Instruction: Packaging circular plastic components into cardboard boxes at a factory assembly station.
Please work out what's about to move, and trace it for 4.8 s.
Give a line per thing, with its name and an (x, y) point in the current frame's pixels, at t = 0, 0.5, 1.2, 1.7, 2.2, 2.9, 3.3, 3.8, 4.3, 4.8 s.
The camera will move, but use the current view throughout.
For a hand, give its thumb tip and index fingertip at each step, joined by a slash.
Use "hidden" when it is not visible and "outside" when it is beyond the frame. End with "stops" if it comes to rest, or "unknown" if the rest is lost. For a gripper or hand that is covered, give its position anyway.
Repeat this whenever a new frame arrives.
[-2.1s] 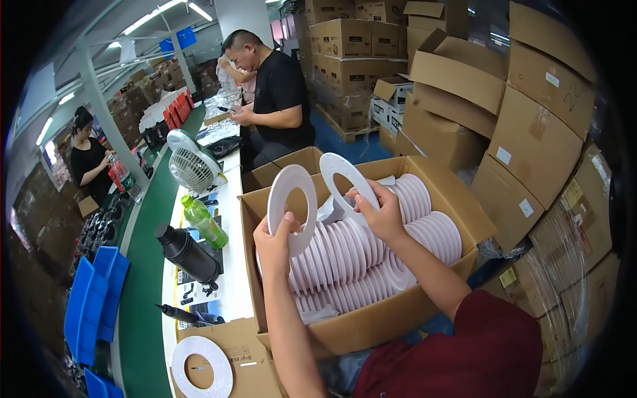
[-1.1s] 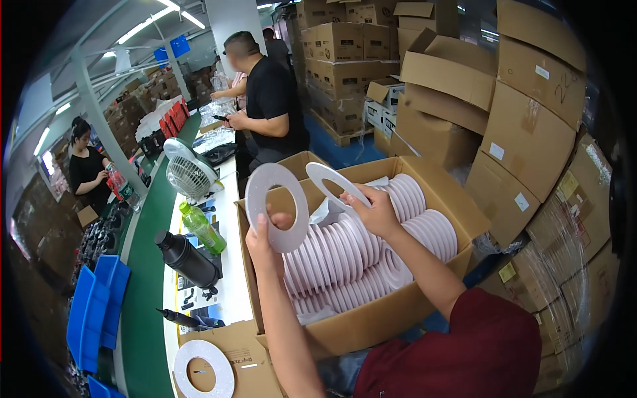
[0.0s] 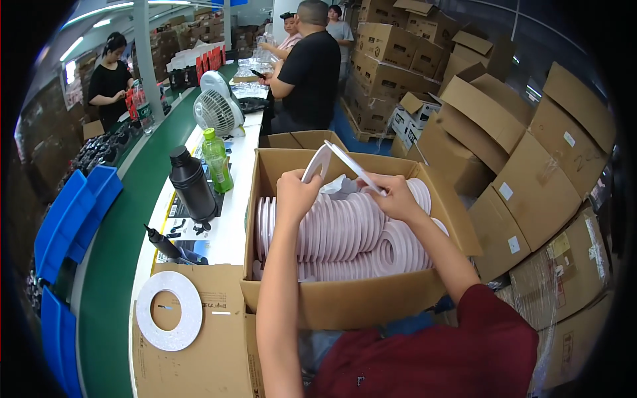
white plastic ring: (317, 169) (315, 166) (329, 163) (300, 149) (346, 191) (180, 285) (166, 320) (161, 315) (168, 310) (168, 310)
white plastic ring: (353, 167) (352, 166) (352, 162) (372, 167) (350, 190) (181, 283) (164, 319) (156, 314) (166, 309) (166, 309)
white plastic ring: hidden hidden hidden hidden hidden hidden hidden (389, 252) (394, 251) (405, 196)
white plastic ring: hidden hidden hidden hidden hidden hidden hidden (395, 251) (399, 250) (410, 194)
left hand: (316, 176)/(314, 180) (316, 174)/(312, 176) (349, 182)/(342, 175) (319, 159)/(313, 166) (330, 174)/(339, 181) (149, 276)/(134, 268) (153, 315)/(136, 314) (144, 302)/(123, 297) (311, 205)/(301, 204) (336, 212)/(332, 202)
right hand: (378, 175)/(372, 166) (371, 187)/(365, 178) (371, 190)/(366, 185) (391, 184)/(388, 173) (364, 196)/(370, 171) (349, 214)/(350, 186) (348, 224)/(343, 199) (390, 237)/(395, 223) (398, 243)/(399, 225) (416, 193)/(416, 165)

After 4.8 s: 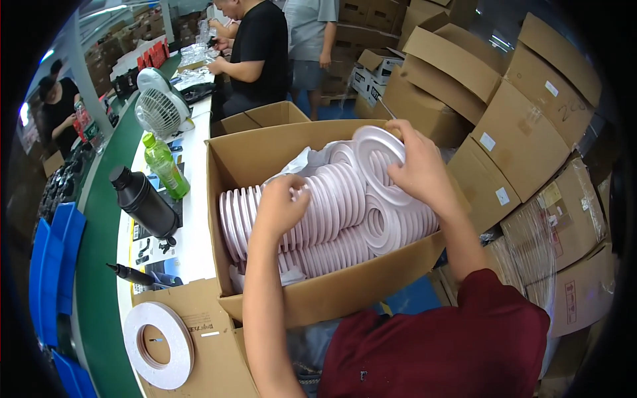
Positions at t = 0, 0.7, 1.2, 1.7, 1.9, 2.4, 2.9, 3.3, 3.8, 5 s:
white plastic ring: (383, 167) (296, 183) (250, 176) (232, 159) (230, 166) (243, 159) (256, 171) (261, 168) (269, 152) (271, 149)
white plastic ring: (388, 164) (303, 175) (329, 164) (330, 171) (325, 171) (328, 170) (331, 169) (333, 164) (377, 98) (367, 103)
left hand: (306, 195)/(300, 184) (325, 186)/(319, 180) (251, 165)/(260, 169) (243, 168)/(241, 163) (246, 171)/(234, 159) (246, 173)/(244, 168) (252, 165)/(251, 169) (271, 184)/(264, 174) (271, 171)/(268, 177) (272, 167)/(265, 172)
right hand: (395, 161)/(390, 128) (320, 150)/(323, 142) (336, 150)/(340, 137) (325, 184)/(321, 169) (324, 185)/(320, 181) (325, 198)/(322, 184) (333, 183)/(330, 176) (339, 177)/(334, 173) (367, 134)/(361, 129) (349, 144)/(343, 138)

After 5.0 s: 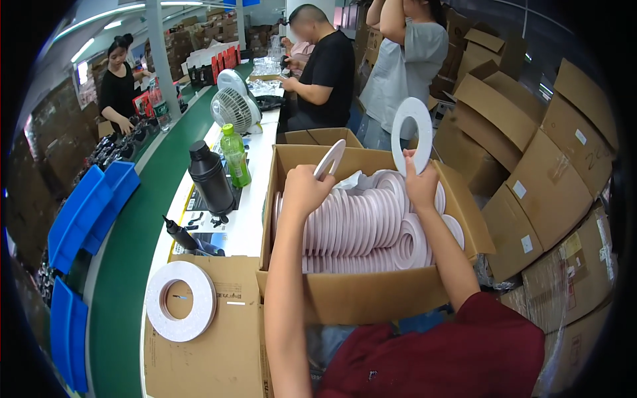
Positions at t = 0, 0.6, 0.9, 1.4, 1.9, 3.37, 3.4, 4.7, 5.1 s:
white plastic ring: (329, 162) (293, 120) (336, 128) (316, 132) (353, 174) (158, 305) (158, 305) hidden hidden
white plastic ring: (412, 137) (372, 173) (368, 177) (374, 176) (368, 179) (153, 299) stops
left hand: (329, 176)/(321, 180) (313, 146)/(303, 153) (339, 161)/(331, 162) (349, 171)/(339, 170) (312, 155)/(336, 168) (136, 288)/(115, 283) (137, 281)/(118, 272) (297, 221)/(293, 219) (350, 215)/(351, 223)
right hand: (394, 171)/(390, 165) (387, 186)/(384, 181) (381, 186)/(377, 182) (385, 180)/(381, 175) (395, 176)/(392, 159) (371, 221)/(360, 181) (370, 222)/(358, 183) (425, 186)/(389, 161) (428, 194)/(389, 162)

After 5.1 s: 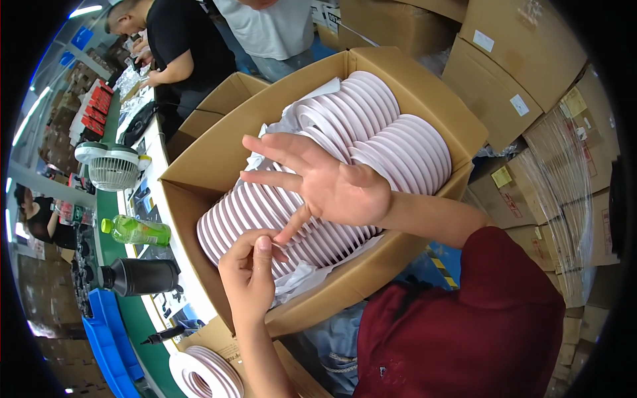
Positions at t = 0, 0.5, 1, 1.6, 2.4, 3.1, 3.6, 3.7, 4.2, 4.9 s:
white plastic ring: hidden hidden hidden hidden hidden hidden (369, 191) (369, 191) (376, 190) (263, 194)
white plastic ring: hidden hidden hidden hidden hidden hidden (376, 186) (376, 186) (383, 185) (268, 185)
left hand: (266, 235)/(277, 236) (304, 250)/(295, 247) (234, 231)/(253, 247) (204, 242)/(212, 241) (213, 235)/(235, 256) (221, 225)/(241, 243) (303, 177)/(295, 189) (301, 180)/(293, 192) (298, 190)/(291, 198) (311, 187)/(287, 160)
right hand: (355, 166)/(262, 135) (370, 184)/(256, 148) (385, 106)/(254, 120) (359, 123)/(297, 136) (346, 139)/(295, 148) (367, 120)/(320, 128) (362, 94)/(334, 93) (366, 127)/(363, 114) (381, 175)/(393, 164) (285, 147)/(301, 147)

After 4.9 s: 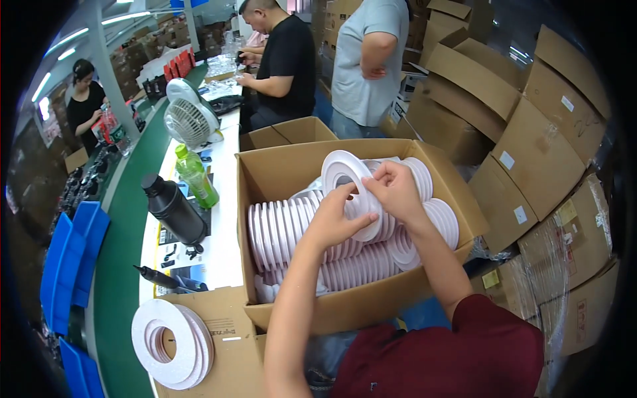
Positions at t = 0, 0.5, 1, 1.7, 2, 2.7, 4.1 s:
white plastic ring: (350, 196) (346, 189) (321, 173) (332, 191) (333, 186) (331, 186) (342, 181)
white plastic ring: (356, 192) (351, 187) (324, 171) (335, 190) (336, 185) (335, 186) (346, 180)
left hand: (371, 213)/(359, 190) (364, 205)/(355, 189) (335, 185)/(334, 183) (336, 182)/(337, 188) (335, 182)/(336, 188) (333, 183)/(335, 188) (339, 188)/(338, 190)
right hand: (366, 179)/(376, 184) (377, 158)/(368, 165) (474, 224)/(475, 253) (481, 213)/(482, 231) (482, 217)/(484, 237) (485, 234)/(486, 248) (455, 268)/(452, 248)

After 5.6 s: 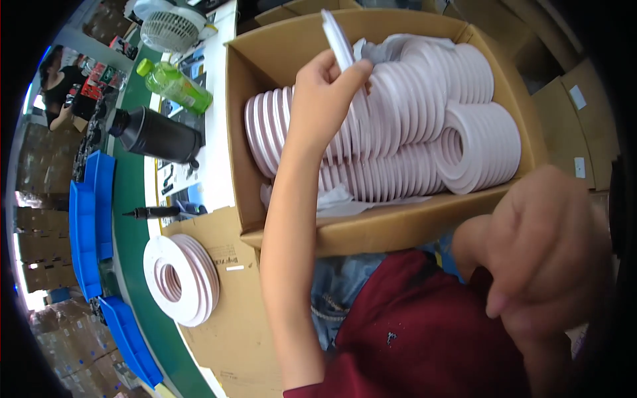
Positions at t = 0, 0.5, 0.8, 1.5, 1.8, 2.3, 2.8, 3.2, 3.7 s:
white plastic ring: (342, 72) (347, 77) (346, 59) (295, 58) (299, 62) (296, 63) (290, 66) (287, 66) (294, 64)
white plastic ring: (348, 70) (354, 74) (353, 58) (390, 44) (385, 51) (396, 39) (407, 36) outside (436, 25)
left hand: (365, 67)/(363, 66) (353, 66)/(362, 74) (362, 67)/(365, 68) (245, 68)/(280, 47) (254, 67)/(290, 54) (245, 54)/(278, 65) (238, 58)/(268, 64) (237, 61)/(268, 64) (242, 56)/(278, 68)
right hand: (495, 299)/(521, 304) (374, 125)/(374, 85) (369, 127)/(364, 92) (416, 59)/(392, 42) (422, 54)/(392, 50) (448, 47)/(409, 39) (460, 47)/(422, 33) (463, 38)/(456, 9) (463, 35)/(448, 19)

